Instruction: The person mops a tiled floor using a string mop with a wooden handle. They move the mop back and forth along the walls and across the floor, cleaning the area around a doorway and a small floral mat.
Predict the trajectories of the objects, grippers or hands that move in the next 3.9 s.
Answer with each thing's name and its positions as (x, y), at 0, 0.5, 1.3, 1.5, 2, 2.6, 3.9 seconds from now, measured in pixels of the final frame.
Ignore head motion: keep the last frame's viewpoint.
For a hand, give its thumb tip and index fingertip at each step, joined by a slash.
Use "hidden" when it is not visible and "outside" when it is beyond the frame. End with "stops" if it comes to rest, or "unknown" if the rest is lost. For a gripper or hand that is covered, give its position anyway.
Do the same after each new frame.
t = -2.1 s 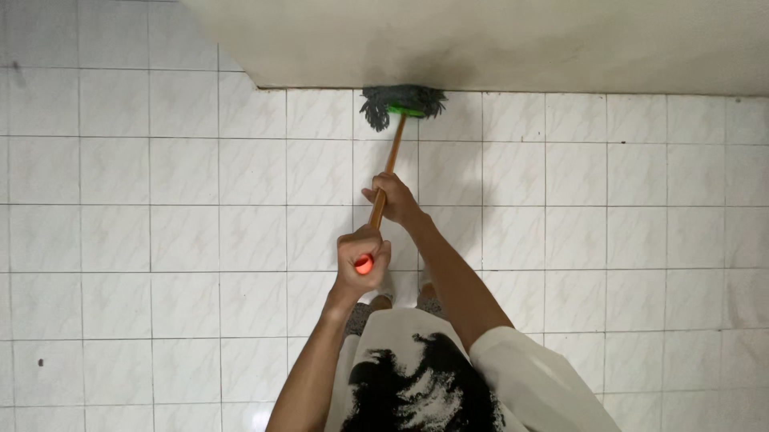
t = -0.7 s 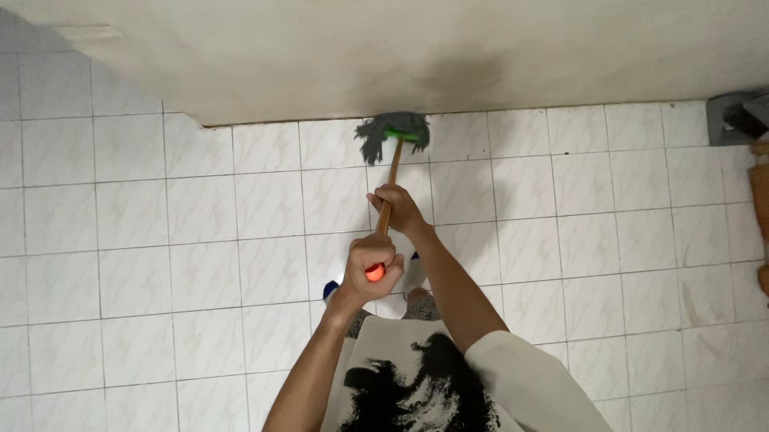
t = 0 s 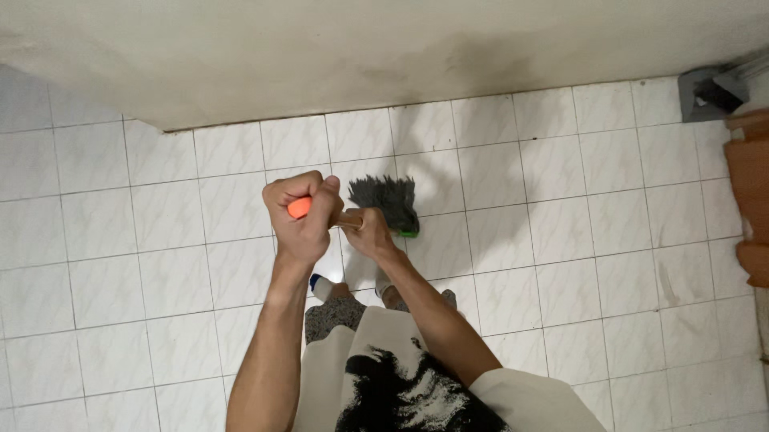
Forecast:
gray string mop with wooden handle: (370, 223) (390, 204) (388, 224) (387, 263) (415, 256) (484, 155) (534, 173)
left hand: (330, 181)/(314, 216) (379, 227)/(357, 249) (385, 280)/(357, 303) (368, 271)/(344, 305) (405, 238)/(385, 259) (503, 241)/(487, 249) (581, 226)/(556, 238)
right hand: (344, 223)/(342, 223) (363, 194)/(375, 210) (364, 234)/(377, 240) (358, 259)/(368, 265) (380, 236)/(390, 241) (445, 185)/(463, 191) (483, 177)/(498, 191)

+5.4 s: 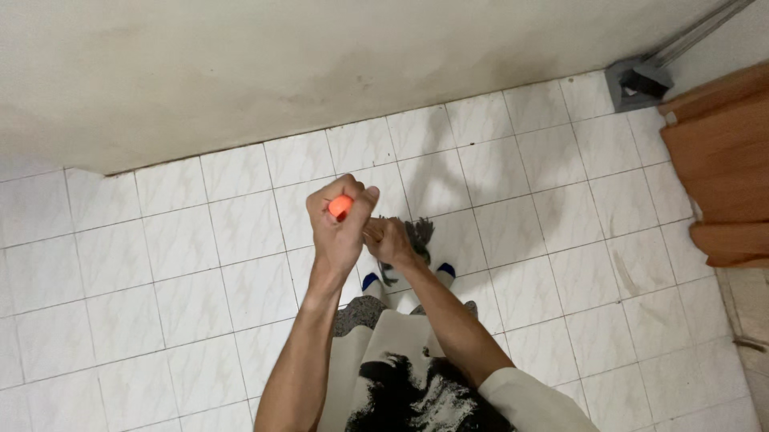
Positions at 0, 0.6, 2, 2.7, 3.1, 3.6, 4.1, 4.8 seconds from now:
gray string mop with wooden handle: (384, 240) (448, 151) (523, 146) (493, 183) (470, 232) (490, 181) (541, 125) (617, 172)
left hand: (371, 190)/(354, 217) (476, 219)/(454, 231) (570, 187)/(549, 197) (530, 202)/(509, 225) (500, 177)/(478, 204) (529, 193)/(507, 210) (575, 168)/(560, 181) (661, 97)/(653, 123)
right hand: (363, 231)/(370, 231) (420, 177)/(436, 185) (479, 157)/(494, 168) (449, 199)/(466, 205) (425, 241)/(436, 246) (449, 183)/(463, 193) (493, 155)/(507, 160) (546, 185)/(553, 194)

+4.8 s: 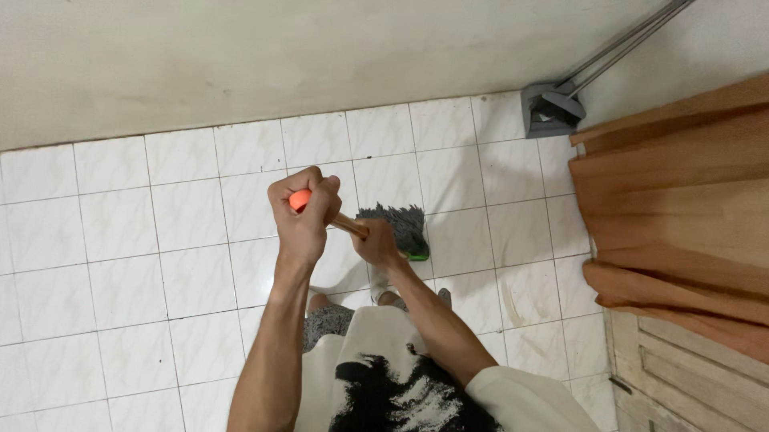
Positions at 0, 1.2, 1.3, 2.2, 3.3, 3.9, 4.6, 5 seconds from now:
gray string mop with wooden handle: (374, 235) (378, 237) (376, 258) (434, 245) (525, 233) (537, 200) (532, 199) (535, 268)
left hand: (331, 180)/(311, 211) (369, 297)/(341, 320) (359, 296)/(331, 327) (442, 294)/(414, 303) (554, 181)/(539, 215) (588, 233)/(569, 246) (558, 256)/(538, 273) (573, 230)/(555, 256)
right hand: (351, 228)/(360, 238) (352, 237)/(370, 244) (351, 252)/(367, 260) (404, 222)/(417, 240) (464, 219)/(469, 228) (484, 188)/(494, 199) (480, 209)/(498, 219) (483, 242)/(490, 252)

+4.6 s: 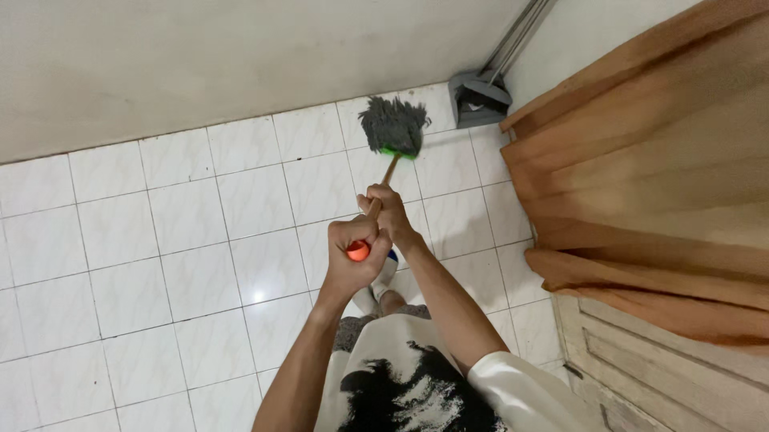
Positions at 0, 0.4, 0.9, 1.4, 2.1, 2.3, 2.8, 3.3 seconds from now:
gray string mop with wooden handle: (386, 181) (385, 249) (411, 248) (461, 140) (486, 179) (490, 176) (480, 178) (475, 181)
left hand: (384, 233)/(363, 252) (370, 202)/(352, 230) (411, 214)/(389, 240) (487, 224)/(471, 231) (502, 181)/(486, 209) (512, 223)/(493, 235) (496, 240)/(484, 254) (487, 236)/(474, 252)
right hand: (359, 199)/(378, 207) (358, 230)/(369, 241) (380, 221)/(387, 225) (428, 175)/(442, 181) (431, 190)/(451, 200) (436, 188)/(453, 202) (430, 199)/(448, 208) (430, 200)/(445, 207)

